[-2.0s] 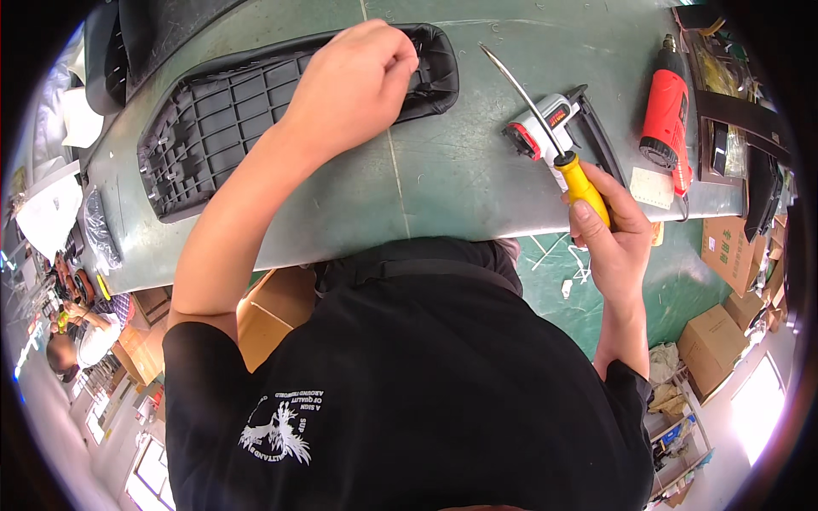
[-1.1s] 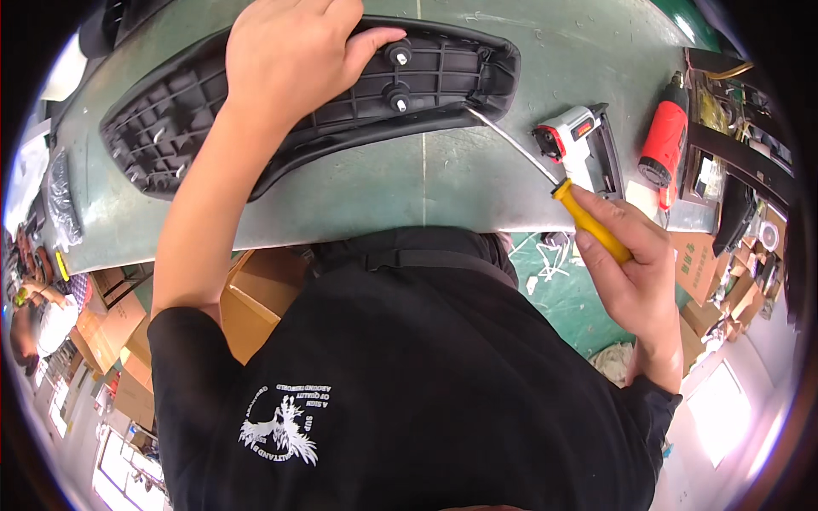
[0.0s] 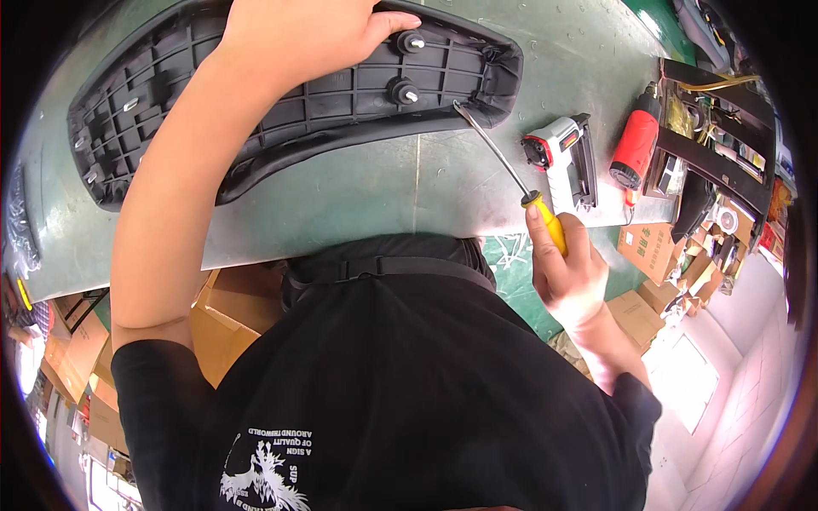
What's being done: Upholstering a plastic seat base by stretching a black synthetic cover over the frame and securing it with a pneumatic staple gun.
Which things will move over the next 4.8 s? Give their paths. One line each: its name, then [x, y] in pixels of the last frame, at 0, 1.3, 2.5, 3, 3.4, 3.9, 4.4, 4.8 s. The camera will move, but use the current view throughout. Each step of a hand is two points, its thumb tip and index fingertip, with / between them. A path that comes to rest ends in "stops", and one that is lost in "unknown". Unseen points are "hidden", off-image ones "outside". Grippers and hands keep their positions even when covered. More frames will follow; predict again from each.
black plastic seat base with cover: [291, 89] [332, 61] [332, 60] [287, 87] [283, 81] [312, 76] [300, 99] [308, 102]
yellow-handled screwdriver: [525, 192] [547, 170] [560, 179] [552, 164] [548, 178] [662, 172] [550, 205] [553, 192]
left hand: [405, 20]/[347, 10] [429, 98]/[444, 88] [280, 273]/[317, 238] [410, 74]/[429, 50] [428, 105]/[447, 75] [422, 110]/[435, 96] [409, 137]/[448, 126] [431, 38]/outside
right hand: [543, 246]/[529, 206] [546, 221]/[564, 183] [572, 229]/[584, 189] [579, 208]/[572, 168] [553, 225]/[568, 193] [631, 200]/[655, 181] [569, 249]/[573, 213] [577, 240]/[574, 201]

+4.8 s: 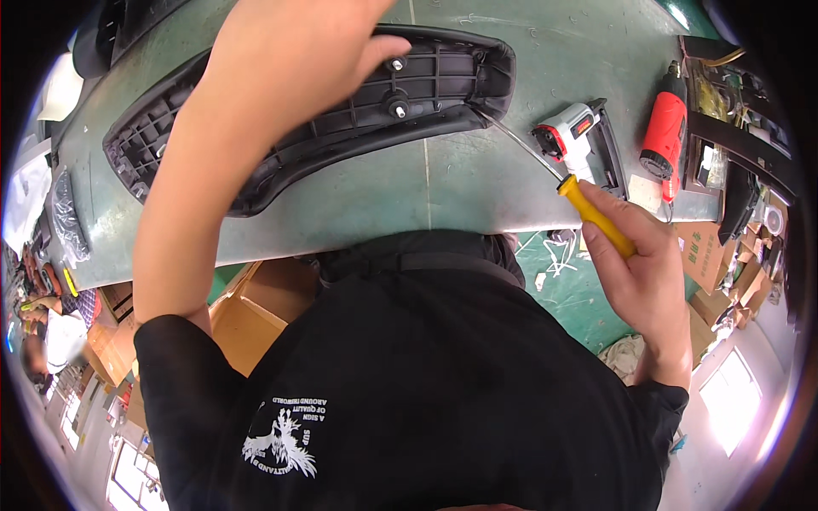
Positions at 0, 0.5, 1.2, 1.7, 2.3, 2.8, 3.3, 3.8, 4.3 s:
black plastic seat base with cover: [307, 112] [303, 120] [313, 96] [317, 110] [312, 115] [320, 110] [308, 87] [314, 82] [314, 109]
yellow-handled screwdriver: [562, 180] [570, 164] [566, 162] [562, 182] [570, 169] [563, 176] [604, 123] [608, 20] [642, 22]
left hand: [403, 40]/[385, 6] [395, 49]/[357, 46] [386, 29]/[349, 24] [394, 49]/[364, 39] [388, 53]/[369, 36] [388, 49]/[363, 34] [383, 23]/[360, 18] [474, 114]/[444, 91] [452, 138]/[452, 123]
right hand: [593, 232]/[587, 188] [614, 219]/[599, 174] [566, 216]/[573, 180] [591, 246]/[584, 192] [609, 230]/[589, 170] [592, 235]/[575, 184] [584, 179]/[613, 146] [602, 49]/[610, 23] [485, 116]/[477, 104]

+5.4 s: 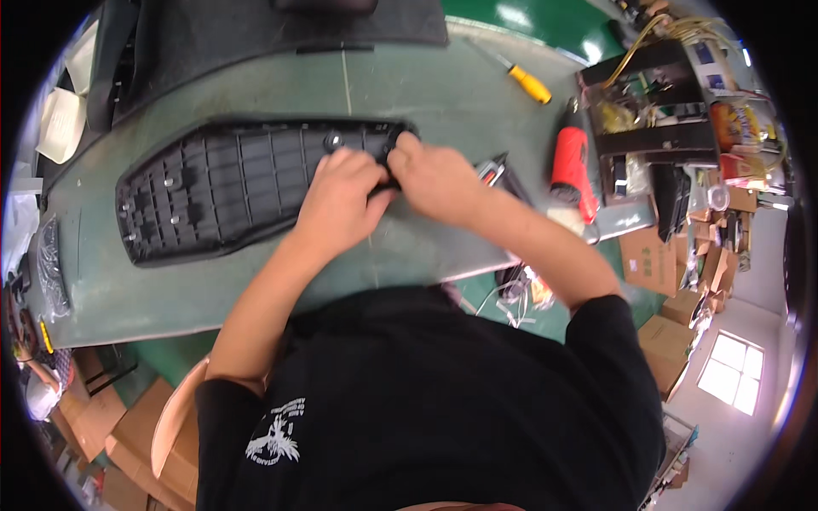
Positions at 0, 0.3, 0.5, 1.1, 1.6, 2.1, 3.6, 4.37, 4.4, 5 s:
black plastic seat base with cover: [266, 181] [265, 183] [264, 184] [267, 185] [269, 187] [283, 183] [273, 187] [278, 185] stops
yellow-handled screwdriver: [513, 69] [513, 69] [513, 69] [513, 69] [513, 69] [513, 74] [443, 229] [501, 69] stops
right hand: [403, 182]/[404, 168] [402, 178]/[400, 171] [399, 176]/[397, 173] [406, 183]/[400, 177] [488, 86]/[488, 78] [516, 80]/[531, 71] [438, 262]/[457, 239] [410, 177]/[407, 164] [406, 177]/[403, 166] [414, 161]/[408, 153]

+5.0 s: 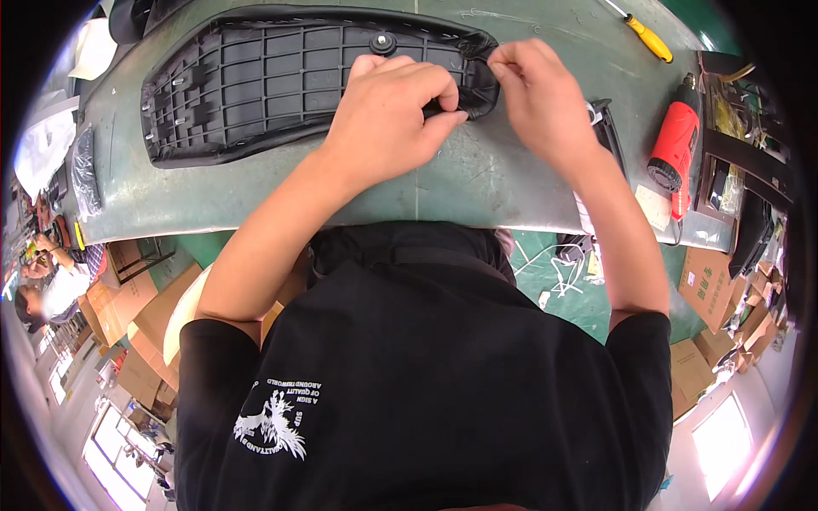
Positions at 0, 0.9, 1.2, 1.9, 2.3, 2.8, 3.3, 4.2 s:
black plastic seat base with cover: [314, 82] [317, 86] [319, 88] [319, 88] [321, 96] [306, 84] [310, 90] [311, 99]
yellow-handled screwdriver: [629, 18] [629, 18] [629, 18] [629, 18] [629, 18] [618, 4] [512, 190] [479, 142]
left hand: [447, 116]/[441, 109] [448, 111]/[439, 103] [449, 117]/[443, 111] [449, 119]/[442, 108] [434, 139]/[443, 118] [430, 129]/[438, 104] [437, 119]/[440, 106] [445, 123]/[439, 115]
right hand: [497, 79]/[491, 66] [486, 88]/[478, 84] [483, 92]/[475, 85] [478, 97]/[474, 88] [633, 42]/[632, 24] [632, 22]/outside [541, 235]/[547, 197] [587, 192]/[567, 173]

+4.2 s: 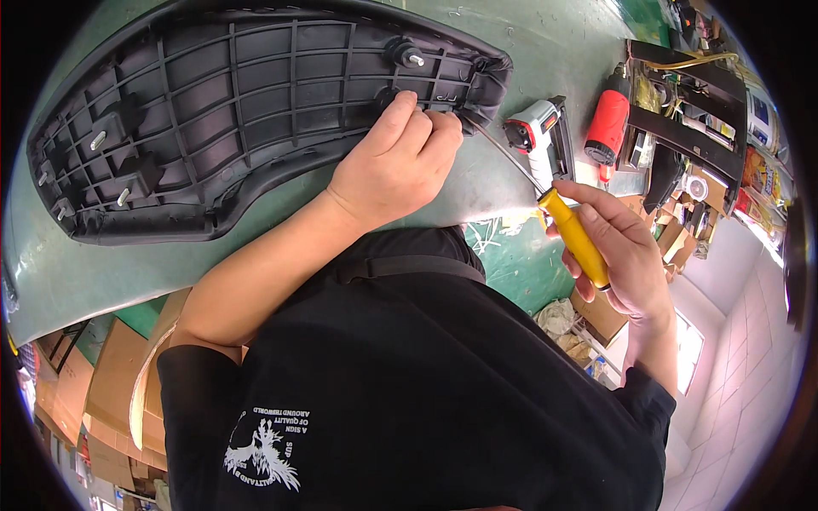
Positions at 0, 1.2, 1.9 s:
black plastic seat base with cover: [268, 112] [276, 96] [284, 99]
yellow-handled screwdriver: [543, 193] [531, 170] [536, 181]
left hand: [435, 137]/[429, 129] [355, 4]/[288, 13] [380, 11]/[279, 22]
right hand: [584, 208]/[556, 185] [506, 207]/[509, 179] [540, 217]/[520, 184]

